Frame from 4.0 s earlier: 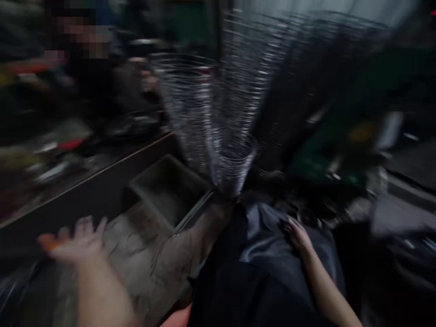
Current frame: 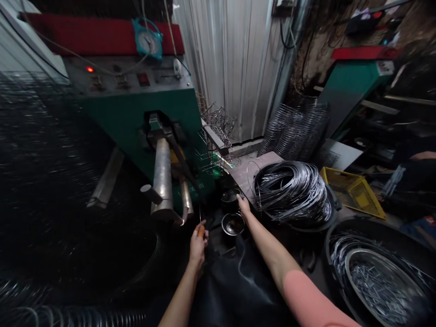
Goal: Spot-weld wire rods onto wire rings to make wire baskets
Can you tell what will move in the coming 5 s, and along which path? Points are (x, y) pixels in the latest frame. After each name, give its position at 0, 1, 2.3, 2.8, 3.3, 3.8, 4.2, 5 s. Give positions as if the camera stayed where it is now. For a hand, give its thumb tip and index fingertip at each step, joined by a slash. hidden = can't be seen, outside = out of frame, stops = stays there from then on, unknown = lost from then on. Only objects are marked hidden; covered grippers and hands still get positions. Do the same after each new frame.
round wire basket frame: hidden hidden outside outside outside outside (161, 289) (175, 260)
bent wire rods: hidden (215, 249) (208, 238) (209, 300) (200, 304) (211, 257) (210, 234) (207, 215)
left hand: (204, 224)/(205, 221) (207, 312)/(210, 285) unknown
right hand: (237, 194)/(234, 194) (203, 260)/(203, 251) (197, 276)/(203, 267) (202, 316)/(203, 310) (195, 315)/(193, 310) (207, 255)/(207, 250) (206, 230)/(207, 229) (203, 214)/(204, 215)

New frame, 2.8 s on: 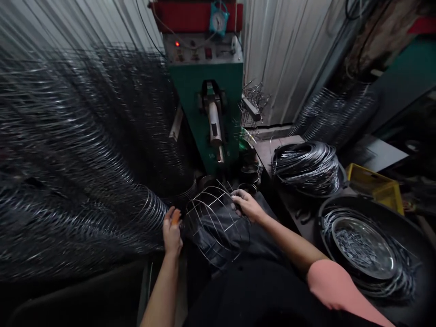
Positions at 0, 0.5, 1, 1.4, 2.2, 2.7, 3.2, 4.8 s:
round wire basket frame: (215, 225) (213, 222) (211, 224) (209, 185) (215, 178) (216, 176) (216, 177) (205, 187)
bent wire rods: (236, 193) (230, 194) (239, 176) (238, 170) (237, 162) (236, 161) (236, 160) (232, 178)
left hand: (180, 211)/(178, 207) (219, 228)/(199, 209) (209, 218)/(207, 218) (206, 176)/(205, 179) (214, 168)/(211, 171) (214, 165)/(211, 168) (213, 165)/(211, 167) (203, 192)/(199, 191)
right hand: (232, 196)/(232, 197) (228, 196)/(226, 196) (237, 173)/(237, 173) (236, 166)/(237, 167) (234, 160)/(234, 162) (234, 158)/(233, 159) (233, 158)/(233, 160) (232, 167)/(231, 167)

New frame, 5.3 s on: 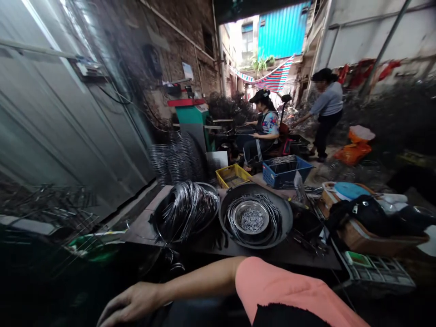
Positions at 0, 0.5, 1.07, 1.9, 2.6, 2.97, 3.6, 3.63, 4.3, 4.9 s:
bent wire rods: outside outside outside outside (60, 318) (53, 317) (48, 318) (48, 319) (49, 318) outside
right hand: outside outside outside outside (64, 321)/(70, 319) (57, 319)/(64, 317) (50, 321)/(63, 318) (50, 321)/(63, 318) (52, 322)/(64, 318) outside

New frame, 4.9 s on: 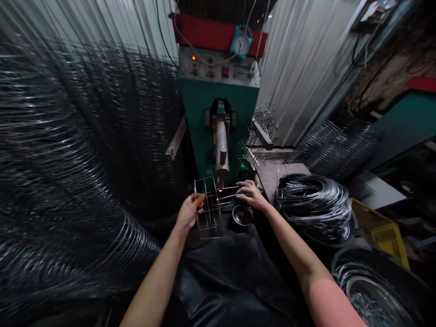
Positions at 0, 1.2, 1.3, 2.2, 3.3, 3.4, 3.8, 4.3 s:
round wire basket frame: (208, 208) (213, 256) (207, 255) (203, 236) (209, 221) (211, 220) (214, 216) (214, 212)
bent wire rods: (236, 191) (246, 225) (241, 224) (235, 208) (233, 201) (233, 199) (235, 194) (234, 192)
left hand: (205, 198)/(201, 197) (184, 254)/(191, 244) (191, 265)/(182, 246) (206, 245)/(195, 233) (205, 212)/(194, 200) (207, 211)/(196, 198) (210, 205)/(201, 194) (211, 201)/(203, 192)
right hand: (238, 196)/(237, 194) (241, 273)/(240, 270) (238, 264)/(238, 265) (218, 238)/(222, 239) (231, 198)/(231, 197) (231, 195)/(231, 195) (231, 190)/(232, 191) (230, 187)/(232, 188)

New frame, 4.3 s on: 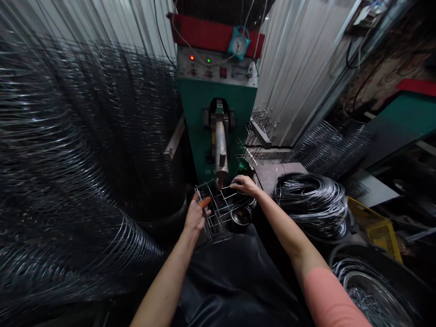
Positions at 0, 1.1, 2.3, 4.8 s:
bent wire rods: (233, 191) (233, 185) (234, 182) hidden
left hand: (210, 200)/(202, 192) (207, 196)/(196, 187) (207, 190)/(199, 183) unknown

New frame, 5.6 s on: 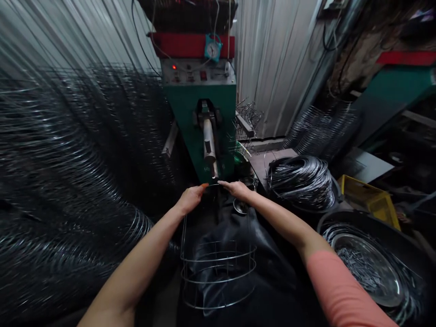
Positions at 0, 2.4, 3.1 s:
round wire basket frame: (218, 272) (222, 245) (220, 239)
left hand: (203, 193)/(208, 186) (203, 183)/(208, 179) (204, 181)/(209, 179)
right hand: (225, 189)/(219, 182) (221, 178)/(222, 181) (228, 178)/(227, 180)

